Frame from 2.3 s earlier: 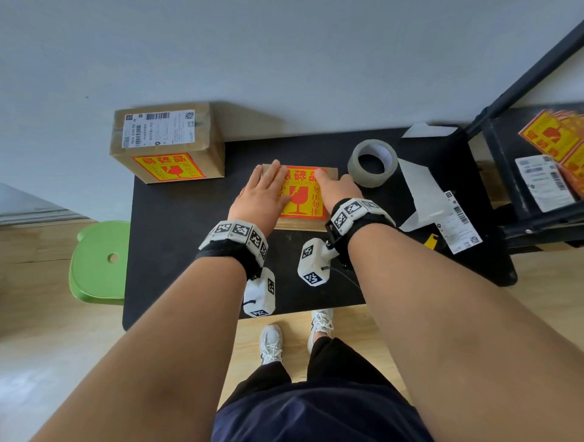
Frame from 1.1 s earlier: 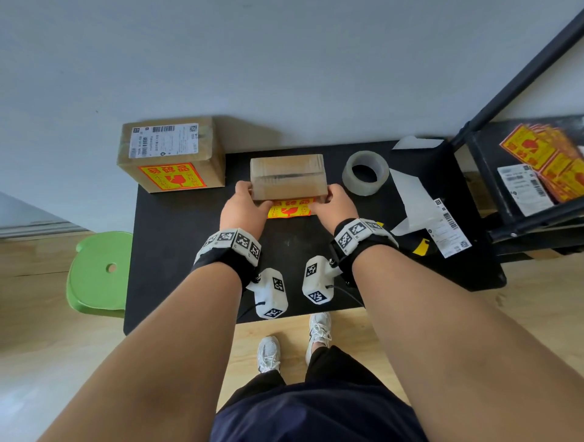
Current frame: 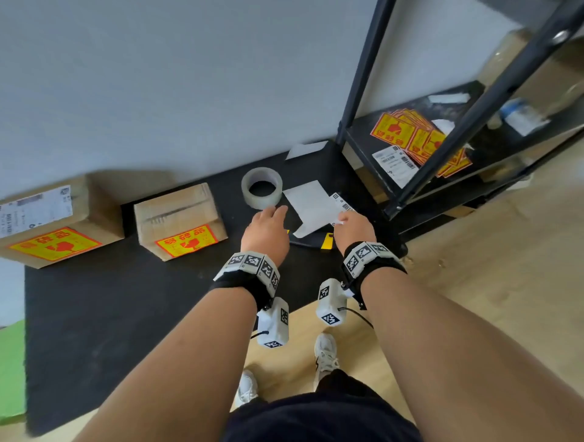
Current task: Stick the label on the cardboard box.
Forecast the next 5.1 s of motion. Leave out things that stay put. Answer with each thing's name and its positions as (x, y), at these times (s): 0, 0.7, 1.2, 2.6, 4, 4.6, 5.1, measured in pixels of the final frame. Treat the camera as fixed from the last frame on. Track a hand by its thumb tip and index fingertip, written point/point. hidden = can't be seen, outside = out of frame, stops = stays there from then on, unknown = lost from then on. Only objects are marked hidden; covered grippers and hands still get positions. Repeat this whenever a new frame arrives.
white shipping label: (341, 205) (345, 213) (340, 201) (301, 167) (305, 199) (306, 201) (313, 205)
white backing paper sheet: (310, 205) (316, 184) (315, 162) stops
left hand: (282, 226)/(284, 203) (304, 204)/(306, 194) (298, 181)/(301, 170) (280, 189)/(287, 184) (295, 182)/(298, 181) stops
right hand: (344, 224)/(340, 217) (351, 228)/(361, 211) (350, 217)/(359, 200) (319, 190)/(322, 197) (302, 190)/(302, 191) (305, 192)/(303, 191) (305, 188)/(307, 192)

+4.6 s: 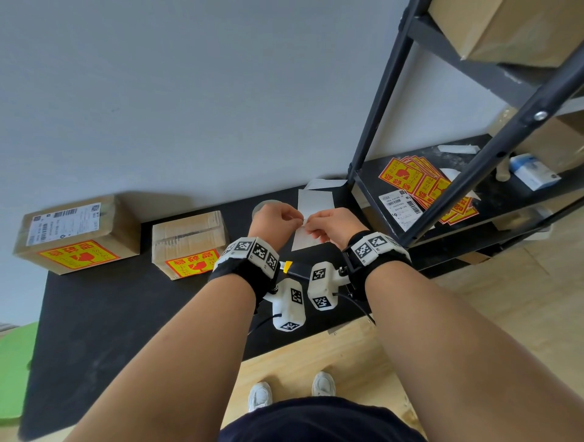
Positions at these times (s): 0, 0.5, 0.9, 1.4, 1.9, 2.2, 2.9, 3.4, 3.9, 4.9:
white shipping label: (306, 238) (312, 243) (312, 243) (312, 241) (313, 241) (313, 241) (295, 208) (252, 184) (262, 180) (291, 198)
translucent label liner: hidden hidden hidden hidden hidden hidden (317, 210) (323, 199) (310, 199) hidden
left hand: (299, 219)/(302, 220) (301, 222)/(305, 220) (301, 223)/(305, 220) (304, 221)/(308, 221) (305, 220)/(308, 220) (307, 225)/(308, 222) (273, 198)/(276, 201) (215, 194)/(226, 197) (238, 178)/(240, 180) (280, 185)/(281, 183)
right hand: (306, 229)/(305, 228) (307, 225)/(309, 229) (310, 226)/(309, 232) (312, 231)/(311, 229) (311, 224)/(310, 226) (313, 230)/(311, 231) (341, 213)/(339, 220) (343, 199)/(344, 208) (319, 202)/(318, 203) (296, 175)/(300, 189)

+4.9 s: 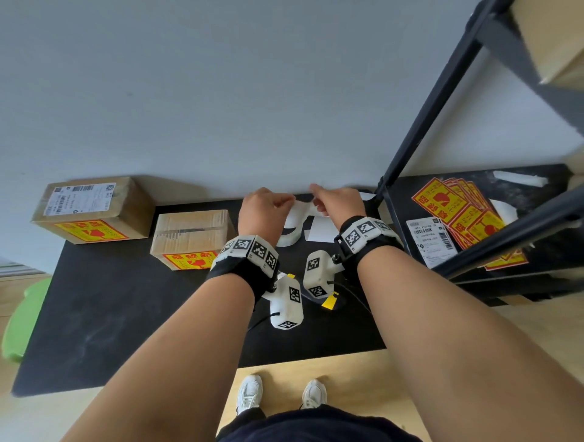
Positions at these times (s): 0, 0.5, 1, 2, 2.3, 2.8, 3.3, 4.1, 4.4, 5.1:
white shipping label: (300, 212) (313, 222) (269, 239) (182, 240) (184, 229) (185, 229) stops
left hand: (290, 196)/(293, 194) (289, 208)/(283, 202) (236, 221)/(239, 226) (145, 238)/(148, 248) (152, 227)/(155, 237) (155, 227)/(159, 238) (155, 228)/(161, 241) (176, 241)/(181, 217) (182, 245)/(181, 221) (187, 248)/(179, 221)
right hand: (311, 187)/(313, 204) (334, 216)/(326, 216) (285, 234)/(286, 224) (210, 234)/(223, 223) (213, 220)/(222, 214) (216, 220)/(223, 213) (217, 221)/(223, 214) (204, 218)/(231, 217) (207, 213)/(236, 215) (210, 260)/(202, 227)

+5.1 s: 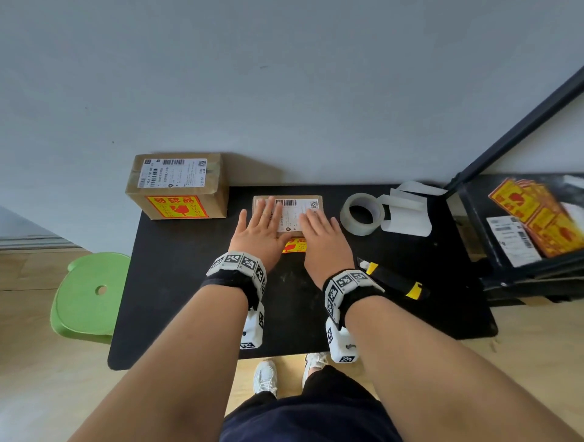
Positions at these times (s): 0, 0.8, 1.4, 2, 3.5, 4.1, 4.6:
small cardboard box: (290, 223) (287, 225) (279, 211) (258, 185) stops
white shipping label: (294, 214) (287, 215) (280, 201) (257, 173) stops
yellow and black utility knife: (393, 280) (393, 280) (393, 280) (393, 280) (393, 280) (387, 271) (377, 254)
left hand: (292, 230)/(278, 203) (265, 250)/(261, 215) (250, 227)/(257, 218) (234, 204)/(234, 204) (238, 217)/(239, 225) (318, 251)/(312, 244) (321, 241)/(316, 230)
right hand: (310, 244)/(303, 210) (310, 244)/(316, 211) (309, 214)/(310, 217) (283, 198)/(282, 190) (327, 207)/(326, 196) (394, 284)/(399, 269) (370, 268)/(375, 259)

